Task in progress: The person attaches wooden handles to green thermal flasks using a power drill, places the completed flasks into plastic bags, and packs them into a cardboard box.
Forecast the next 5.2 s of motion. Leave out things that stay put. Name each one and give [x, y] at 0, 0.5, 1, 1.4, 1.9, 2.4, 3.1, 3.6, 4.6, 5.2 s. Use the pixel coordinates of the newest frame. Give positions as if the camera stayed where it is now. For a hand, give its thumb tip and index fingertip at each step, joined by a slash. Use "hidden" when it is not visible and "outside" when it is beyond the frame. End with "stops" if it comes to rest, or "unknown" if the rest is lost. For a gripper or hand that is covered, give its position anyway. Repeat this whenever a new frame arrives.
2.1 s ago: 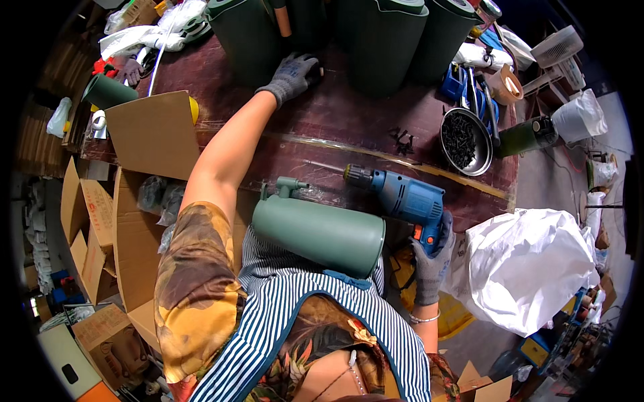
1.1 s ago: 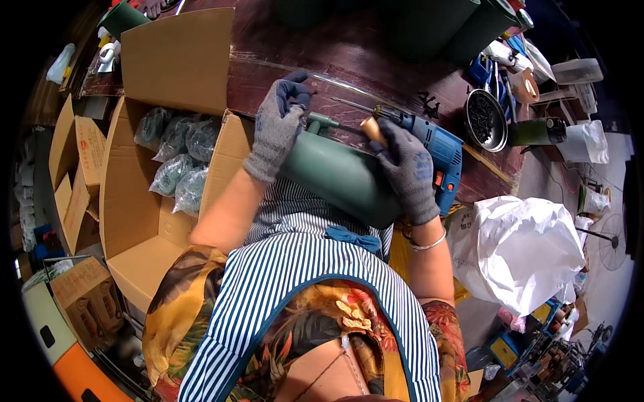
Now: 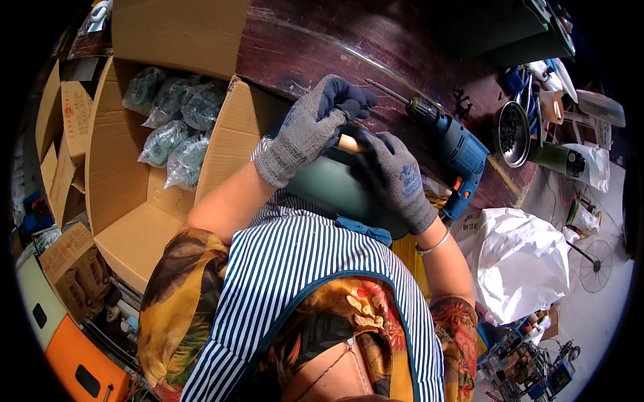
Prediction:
blue power drill: [460, 149] [460, 149] [453, 147] [452, 149] [453, 148] [452, 152] [453, 173] [451, 193] [444, 174] [443, 173]
green thermal flask: [337, 187] [335, 184] [357, 172] [357, 172] [357, 172] [357, 172] [344, 166] [343, 161] [349, 155] [349, 161]
wooden handle: [349, 144] [359, 131] [368, 119] [368, 119] [368, 119] [368, 119] [348, 106] [347, 109] [343, 112] [341, 112]
left hand: [346, 96]/[353, 91] [346, 81]/[352, 79] [358, 74]/[358, 69] [356, 64]/[358, 63] [359, 59]/[362, 61] [362, 57]/[362, 47] [333, 115]/[349, 88] [324, 116]/[350, 94] [326, 119]/[337, 101] [326, 122]/[335, 96]
right hand: [363, 161]/[364, 131] [347, 146]/[359, 115] [438, 205]/[476, 190] [438, 209]/[477, 192] [438, 209]/[477, 193] [443, 200]/[473, 184] [473, 210]/[452, 200] [478, 221]/[459, 213] [475, 201]/[452, 199] [461, 208]/[451, 193]

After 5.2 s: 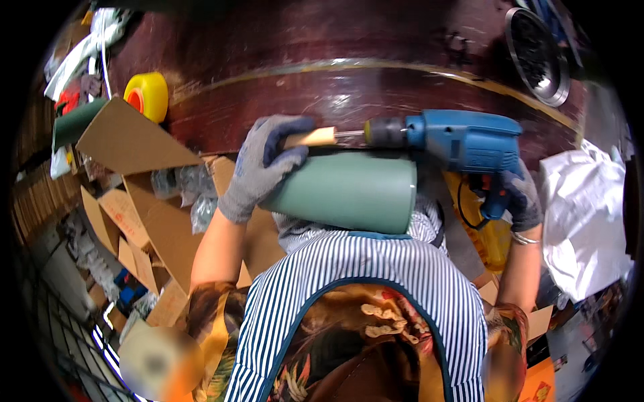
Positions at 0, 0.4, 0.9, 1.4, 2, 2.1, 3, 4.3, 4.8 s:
blue power drill: [468, 141] [481, 116] [486, 97] stops
green thermal flask: [340, 189] [349, 215] [376, 230] [363, 207] [431, 311] [431, 311] [431, 311] [204, 313] [176, 226]
wooden handle: [312, 138] [298, 180] [401, 173] [405, 176] [455, 224] [468, 237] hidden [178, 273] [185, 195]
clear plastic bag: hidden hidden hidden [588, 212] hidden [543, 267] [389, 131] [216, 291] [178, 225]
left hand: [303, 156]/[299, 122] [294, 198]/[294, 168] [381, 175]/[401, 160] [396, 176]/[408, 163] [524, 282]/[558, 199] [545, 280]/[567, 208] [308, 56]/[330, 43] [180, 287]/[157, 271] [180, 202]/[179, 196]
right hand: [505, 176]/[491, 155] [507, 157]/[498, 140] [573, 209]/[578, 204] [604, 239]/[607, 233] unknown

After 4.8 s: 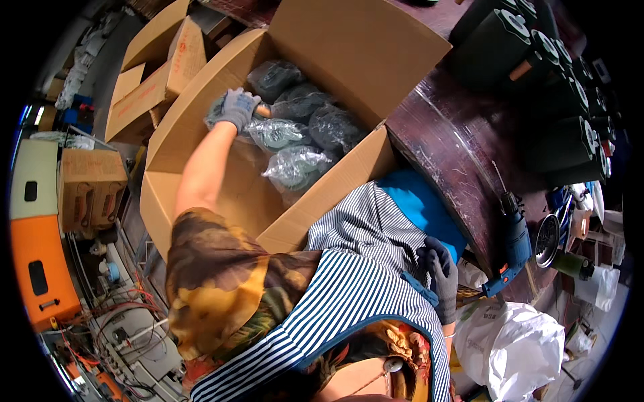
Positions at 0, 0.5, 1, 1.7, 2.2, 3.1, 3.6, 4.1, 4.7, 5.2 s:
blue power drill: [516, 239] [516, 239] [516, 239] [505, 248] [504, 248] [496, 251] [492, 250] [491, 270] [492, 259] [494, 256]
green thermal flask: [230, 117] [272, 123] stops
green thermal flask: [487, 50] [487, 50] [510, 115] [435, 229] [435, 229] [435, 229] [435, 229] [428, 217] [430, 218] [434, 215]
clear plastic bag: [230, 119] [272, 123] stops
left hand: [248, 107]/[251, 104] [442, 36]/[457, 7] [491, 107]/[494, 36] [507, 176]/[518, 146] [503, 157]/[512, 147] [452, 160]/[472, 157] [463, 161]/[477, 136] [435, 178]/[454, 162] [435, 178]/[449, 167] [434, 178]/[444, 171]
right hand: [433, 254]/[431, 239] [441, 255]/[445, 241] [493, 282]/[516, 280] [471, 280]/[503, 279] [473, 285]/[501, 278] [470, 291]/[497, 282] [497, 286]/[483, 274] [501, 300]/[487, 292] [505, 287]/[489, 282] [508, 280]/[487, 278]

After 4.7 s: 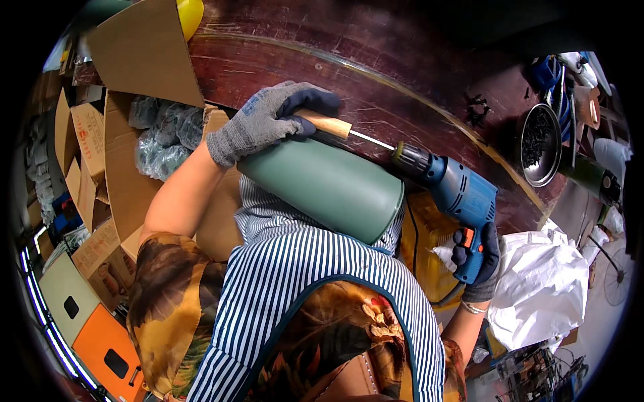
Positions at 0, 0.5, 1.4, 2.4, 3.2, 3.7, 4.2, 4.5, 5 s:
blue power drill: [464, 192] [463, 188] [466, 187] [490, 153] stops
green thermal flask: [324, 187] [327, 182] [326, 184] [354, 199] [361, 277] stops
clear plastic bag: hidden hidden hidden [533, 286] [539, 323] [496, 332] [357, 346] [363, 354] [373, 109]
left hand: [311, 130]/[332, 102] [308, 133]/[326, 110] [314, 141]/[326, 99] [391, 197]/[405, 186] [488, 315]/[518, 263] [415, 196]/[434, 125] [278, 229]/[316, 144] [351, 220]/[361, 158] [305, 95]/[322, 71]
right hand: [494, 226]/[470, 220] [492, 221]/[464, 218] [487, 225]/[476, 213] [511, 284]/[513, 283] [537, 348]/[550, 340] [541, 345]/[565, 315] [486, 396]/[532, 361] [495, 313]/[523, 262] [486, 170]/[482, 132]

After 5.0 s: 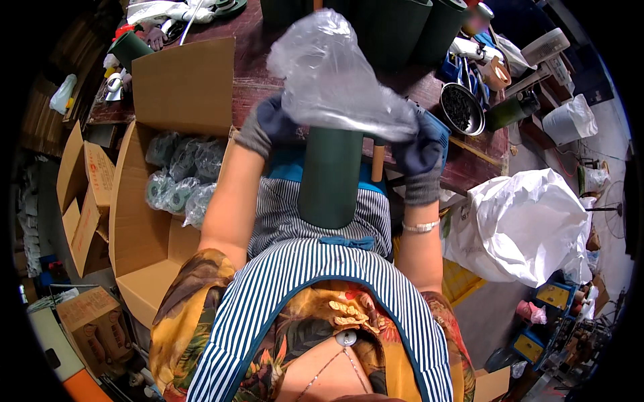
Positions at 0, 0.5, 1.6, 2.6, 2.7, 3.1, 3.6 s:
blue power drill: [431, 126] [431, 126] [431, 126] [431, 126] [431, 126] [419, 130] [414, 150]
green thermal flask: [331, 171] [331, 175] [193, 246] [204, 217] [204, 217] hidden hidden
green thermal flask: [391, 32] [391, 32] [391, 32] [391, 32] [391, 32] [398, 30] [306, 181]
clear plastic bag: [335, 80] [329, 162] [191, 246] [204, 217] [204, 217] hidden hidden
left hand: [299, 109]/[306, 98] [276, 149]/[278, 131] [220, 231]/[212, 227] [141, 198]/[135, 196] [171, 110]/[161, 92] [429, 18]/outside [262, 157]/[258, 134]
right hand: [416, 124]/[405, 105] [360, 225]/[353, 205] [346, 197]/[333, 193] [388, 186]/[390, 168] [414, 176]/[434, 158] [412, 167]/[449, 150] [413, 189]/[447, 168]

